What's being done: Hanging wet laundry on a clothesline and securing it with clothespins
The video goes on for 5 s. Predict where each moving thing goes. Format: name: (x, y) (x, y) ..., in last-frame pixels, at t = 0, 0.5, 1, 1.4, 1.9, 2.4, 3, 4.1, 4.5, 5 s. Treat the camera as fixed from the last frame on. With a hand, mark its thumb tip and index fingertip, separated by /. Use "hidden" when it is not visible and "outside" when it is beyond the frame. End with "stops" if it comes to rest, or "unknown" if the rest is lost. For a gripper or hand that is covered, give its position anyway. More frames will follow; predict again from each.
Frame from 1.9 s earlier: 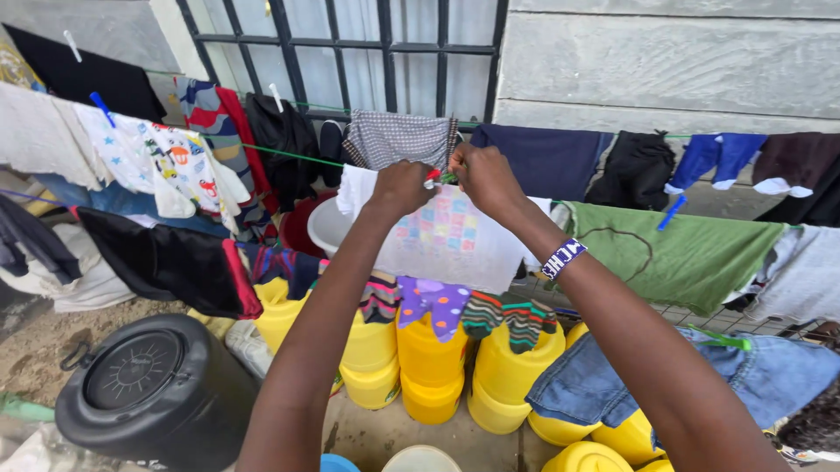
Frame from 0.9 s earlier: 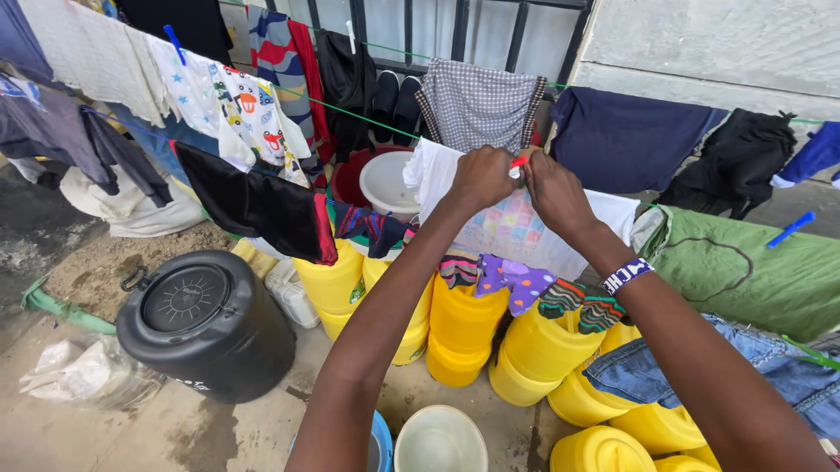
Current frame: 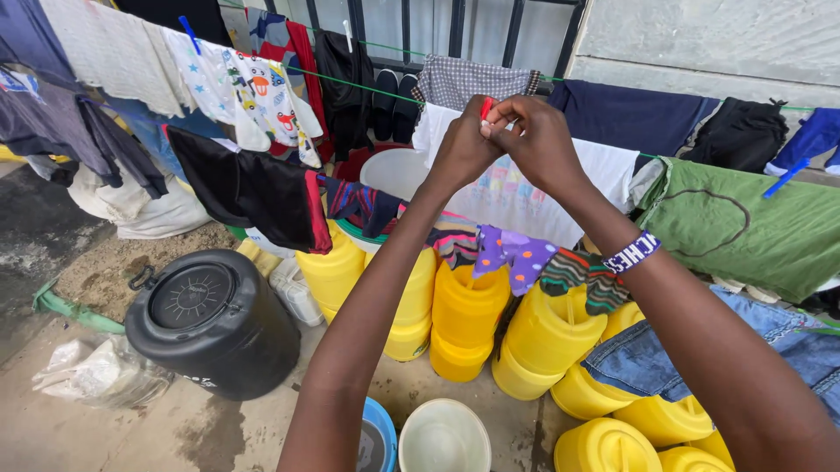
red clothespin: (487, 109) (466, 127) (419, 112) (376, 97) (259, 53) (229, 52) (230, 69) hidden hidden hidden
dark red clothespin: hidden hidden hidden hidden hidden hidden hidden (200, 22) (463, 61) outside
white clothespin: hidden hidden hidden hidden hidden hidden (203, 82) (205, 35) (445, 86) outside
left hand: (506, 142)/(496, 115) (475, 147)/(462, 133) unknown
right hand: (490, 128)/(489, 119) (467, 120)/(472, 123) unknown

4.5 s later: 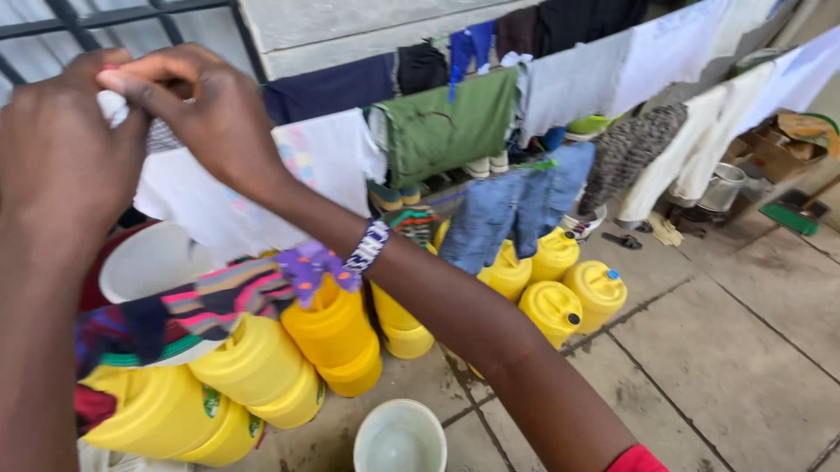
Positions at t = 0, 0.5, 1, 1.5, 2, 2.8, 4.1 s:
dark red clothespin: (110, 68) (540, 30) (676, 31) (640, 22) hidden hidden hidden
pale pink clothespin: hidden (548, 48) (659, 46) (603, 9) (569, 43) (586, 54) outside
white clothespin: (113, 106) (526, 72) (637, 66) (592, 23) (558, 52) (573, 66) (599, 34)
left hand: (138, 89)/(121, 53) (544, 70)/(525, 49) (651, 66)/(642, 58) (604, 18)/(589, 39) (563, 50)/(544, 57) (575, 69)/(564, 74) (602, 37)/(598, 27)
right hand: (115, 82)/(117, 78) (576, 27)/(559, 32) (713, 13)/(700, 14) (659, 2)/(654, 4) (579, 40)/(582, 38) (592, 55)/(589, 62) outside

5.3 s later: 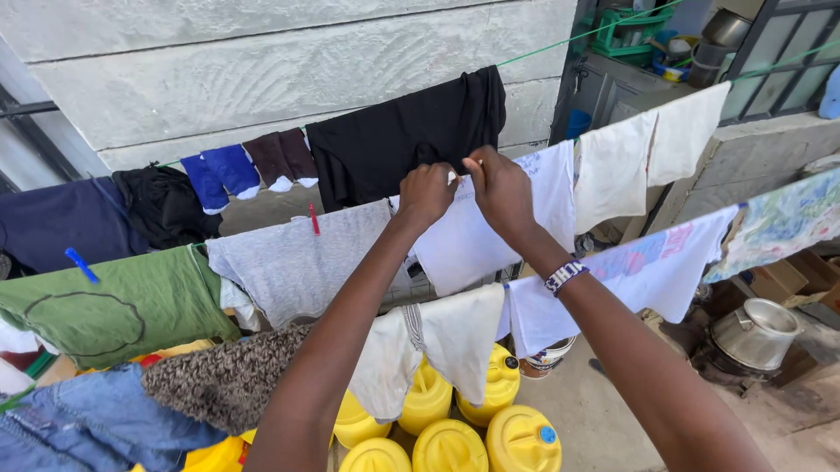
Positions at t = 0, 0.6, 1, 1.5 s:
white clothespin: (451, 176) (543, 113) hidden hidden
left hand: (451, 180)/(450, 182) (477, 146)/(476, 146) (590, 121)/(577, 116) (569, 138)/(566, 141)
right hand: (467, 162)/(472, 165) (573, 102)/(564, 102) (641, 96)/(635, 98) (601, 115)/(596, 115)

